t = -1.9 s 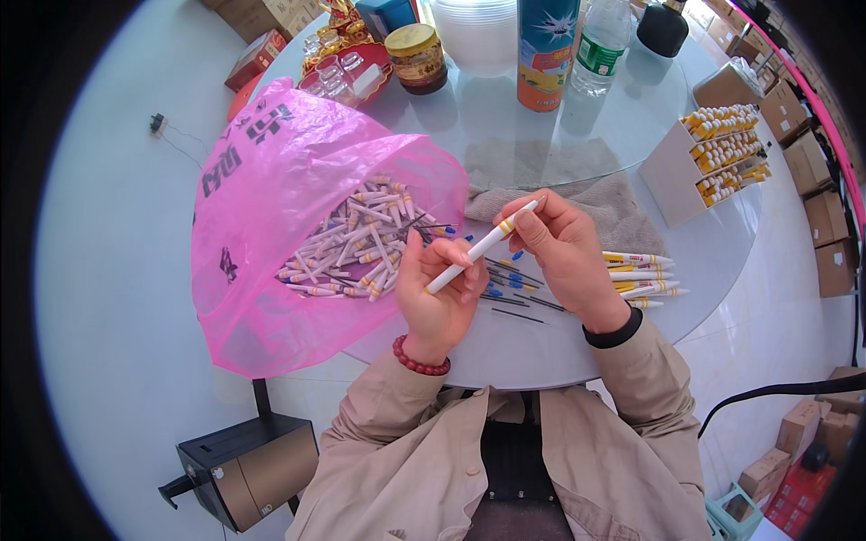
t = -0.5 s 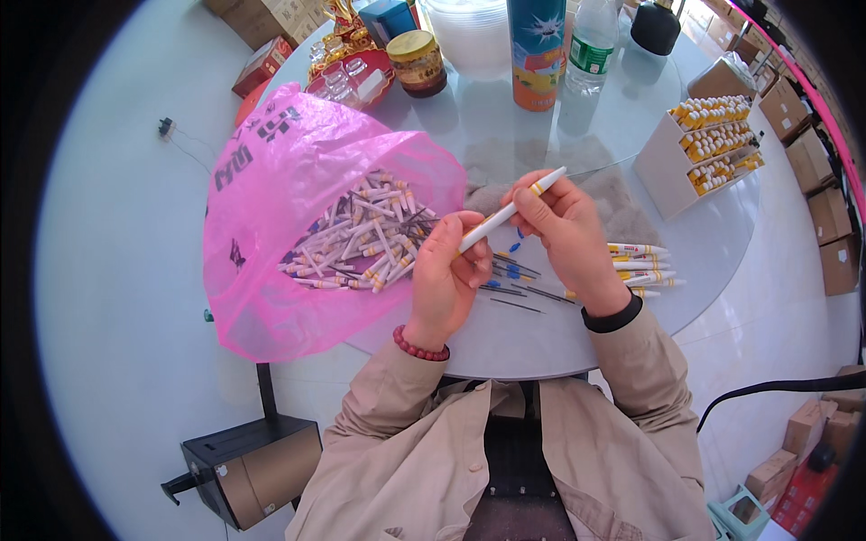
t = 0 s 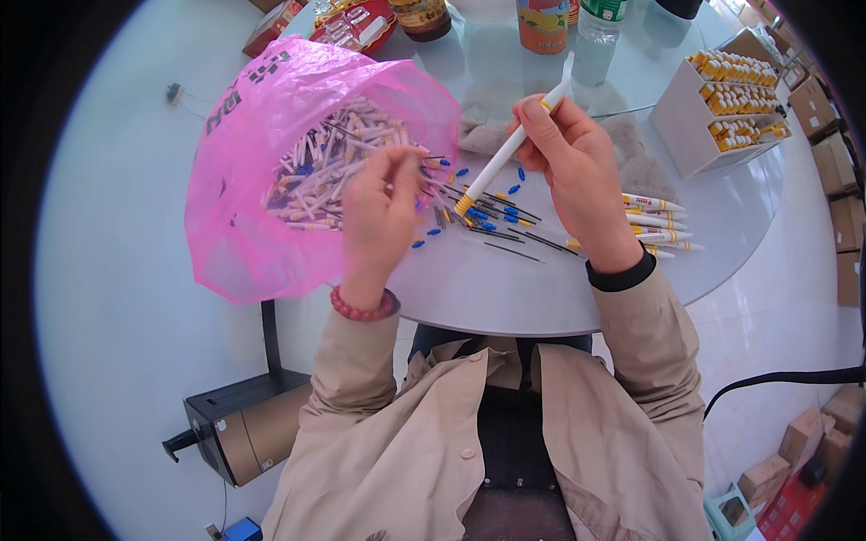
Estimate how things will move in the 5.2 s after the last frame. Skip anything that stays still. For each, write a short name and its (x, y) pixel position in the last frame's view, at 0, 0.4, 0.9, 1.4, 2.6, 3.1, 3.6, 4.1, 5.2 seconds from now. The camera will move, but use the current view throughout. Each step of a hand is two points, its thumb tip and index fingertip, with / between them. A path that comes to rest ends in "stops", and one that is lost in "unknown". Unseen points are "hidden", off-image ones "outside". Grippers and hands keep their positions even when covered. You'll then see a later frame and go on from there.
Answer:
white pen with yellow bands: (511, 146) (519, 139) (521, 140) (524, 143) (580, 155) (626, 199) hidden hidden hidden
white pen barrel with yellow clip: hidden hidden hidden hidden (373, 142) (469, 150) (451, 163) (492, 249) (453, 233)
left hand: (415, 166)/(419, 154) (339, 166)/(342, 153) (313, 127)/(311, 115) (302, 100)/(300, 90) (342, 162)/(345, 143) (454, 175)/(467, 163) (440, 183)/(463, 160) (475, 263)/(502, 256) (475, 243)/(480, 246)
right hand: (530, 105)/(513, 114) (536, 98)/(520, 108) (534, 99)/(520, 108) (538, 101)/(522, 108) (608, 125)/(596, 127) (658, 200)/(663, 196) (537, 212)/(532, 205) (495, 181)/(490, 173) (447, 157)/(454, 156)

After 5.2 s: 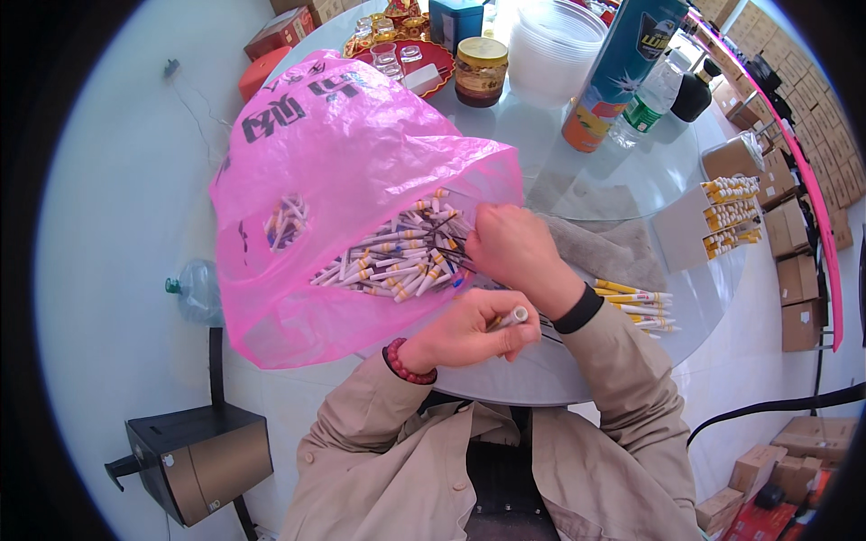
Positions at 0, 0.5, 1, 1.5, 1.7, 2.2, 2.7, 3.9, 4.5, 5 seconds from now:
white pen barrel with yellow clip: (509, 319) (471, 268) (440, 257) (445, 260) (448, 260) (453, 261) (470, 269) (459, 268) stops
slim white pen tube: hidden (515, 271) (488, 250) (472, 236) (475, 236) (484, 242) (507, 265) (505, 265) (511, 265) (522, 257)
thin black pen refill: hidden hidden hidden hidden hidden (522, 268) (581, 224) (535, 250) (537, 250) (545, 242)
left hand: (532, 331)/(532, 332) (505, 270)/(500, 260) (466, 254)/(465, 252) (456, 246)/(474, 231) (457, 244)/(477, 232) (467, 250)/(482, 241) (489, 267)/(503, 260) (483, 262)/(497, 258) (488, 266)/(504, 265) (483, 265)/(494, 274)
right hand: (483, 235)/(487, 234) (543, 275)/(541, 261) (528, 282)/(522, 274) (530, 282)/(531, 273) (533, 282)/(528, 267) (535, 268)/(537, 262) (611, 212)/(605, 208) (538, 258)/(527, 245) (536, 257)/(528, 248) (555, 239)/(548, 235)

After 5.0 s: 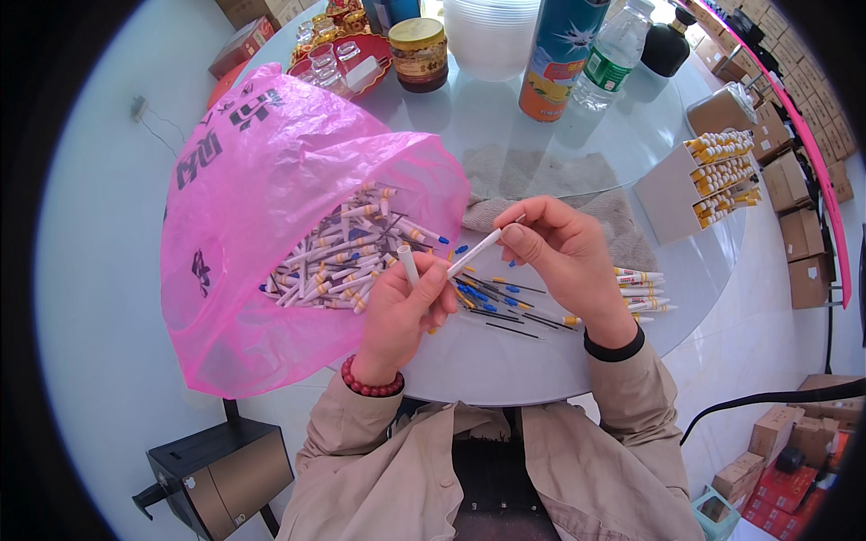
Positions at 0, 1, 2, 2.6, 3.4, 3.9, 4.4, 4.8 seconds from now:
white pen barrel with yellow clip: (413, 276) (393, 269) (408, 276) (406, 275) (411, 279) (407, 282) (413, 286) (404, 279)
slim white pen tube: (474, 253) (446, 234) (471, 251) (468, 250) (475, 251) (471, 251) (474, 253) (458, 243)
thin black pen refill: (498, 233) (461, 212) hidden hidden hidden hidden hidden hidden
small yellow pen tip: hidden hidden (508, 224) (505, 223) (509, 222) (505, 219) (506, 220) (481, 205)
left hand: (434, 266)/(449, 272) (413, 255)/(423, 261) (431, 265)/(436, 269) (432, 267)/(436, 269) (438, 269)/(445, 268) (434, 272)/(440, 268) (437, 274)/(448, 277) (427, 267)/(441, 270)
right hand: (505, 229)/(499, 225) (491, 248)/(492, 245) (513, 224)/(503, 213) (510, 227)/(499, 214) (513, 224)/(502, 214) (510, 221)/(493, 217) (506, 224)/(492, 215) (519, 211)/(499, 202)

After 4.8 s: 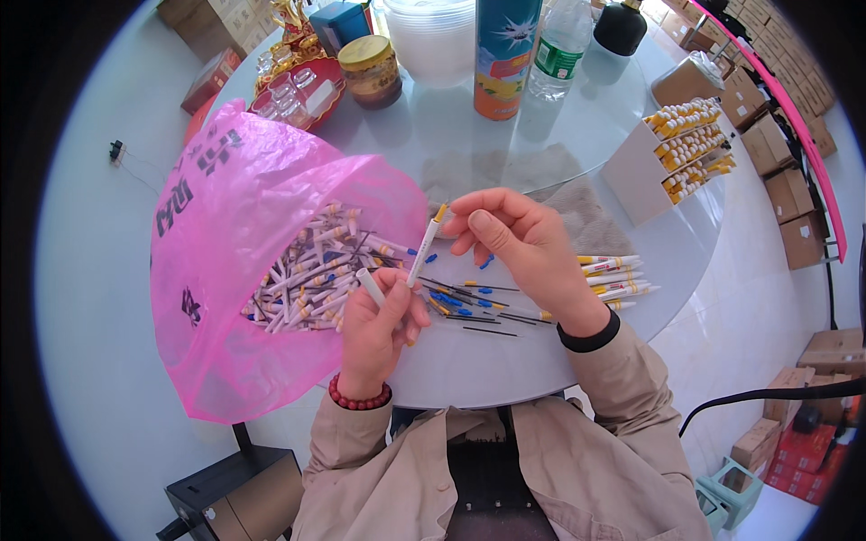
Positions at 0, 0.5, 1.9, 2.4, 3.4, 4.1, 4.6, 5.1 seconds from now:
white pen barrel with yellow clip: (376, 295) (377, 294) (390, 294) (392, 295) (375, 297) (391, 288) stops
slim white pen tube: (424, 253) (420, 253) (448, 258) (446, 261) (460, 243) (481, 216) (496, 211) (483, 215)
small yellow pen tip: (441, 214) (436, 213) (478, 218) (473, 225) (490, 203) hidden hidden hidden
small blue plastic pen piece: hidden hidden hidden hidden hidden hidden (441, 264) (423, 254)
left hand: (396, 281)/(411, 282) (396, 282)/(410, 282) (409, 283)/(423, 284) (418, 286)/(431, 285) (348, 273)/(396, 275) (485, 270)/(478, 255) (441, 267)/(435, 246) (406, 257)/(413, 246)
right hand: (474, 216)/(454, 209) (476, 238)/(468, 224) (476, 219)/(464, 221) (470, 225)/(457, 228) (492, 200)/(475, 205) (527, 181)/(506, 178) (543, 178)/(522, 172) (528, 184)/(511, 182)

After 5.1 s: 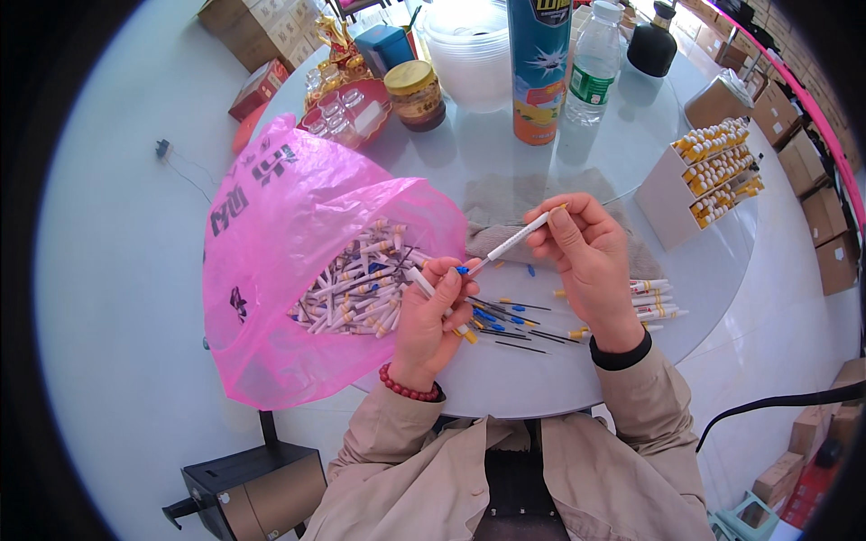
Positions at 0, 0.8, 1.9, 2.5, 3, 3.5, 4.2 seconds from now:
white pen barrel with yellow clip: (436, 299) (436, 301) (468, 321) (471, 329) stops
slim white pen tube: (517, 237) (515, 239) (519, 239) (519, 247) (502, 272) (482, 292) hidden
small blue plastic pen piece: (461, 270) (467, 275) (478, 283) (484, 294) hidden hidden hidden
left hand: (446, 272)/(452, 262) (455, 281)/(453, 271) (453, 284)/(500, 280) (463, 290)/(503, 294) (468, 291)/(505, 299) (462, 283)/(496, 289) (472, 285)/(489, 292)
right hand: (558, 209)/(543, 206) (555, 210)/(541, 211) (552, 206)/(538, 206) (548, 212)/(537, 214) (523, 232)/(515, 236) (488, 270)/(486, 272) (493, 272)/(485, 272)

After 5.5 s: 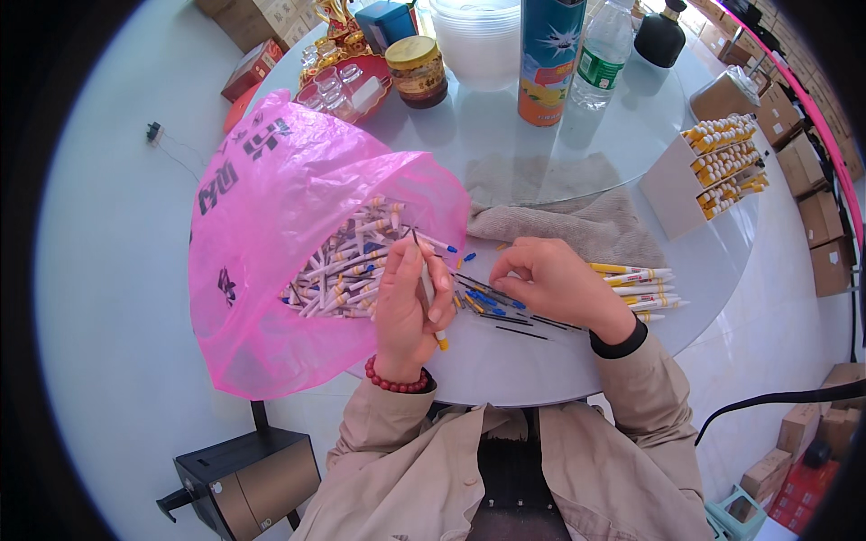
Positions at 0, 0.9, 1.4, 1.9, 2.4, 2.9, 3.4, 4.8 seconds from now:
white pen barrel with yellow clip: (430, 295) (448, 303) (472, 314) (472, 315) (473, 315) (469, 315) (469, 312) (476, 318)
thin black pen refill: (417, 242) (454, 249) (491, 268) (491, 268) (492, 267) (484, 272) (482, 263) (499, 270)
small metal spring: hidden hidden (509, 234) (501, 243) (499, 243) (487, 261) (485, 247) (503, 261)
left hand: (405, 248)/(423, 252) (441, 253)/(460, 258) (477, 270)/(494, 283) unknown
right hand: (501, 280)/(502, 279) (503, 286)/(499, 281) (523, 218)/(508, 215) (511, 226)/(500, 222) (513, 226)/(498, 222) (497, 245)/(486, 240) (531, 229)/(510, 207) (515, 247)/(508, 215)

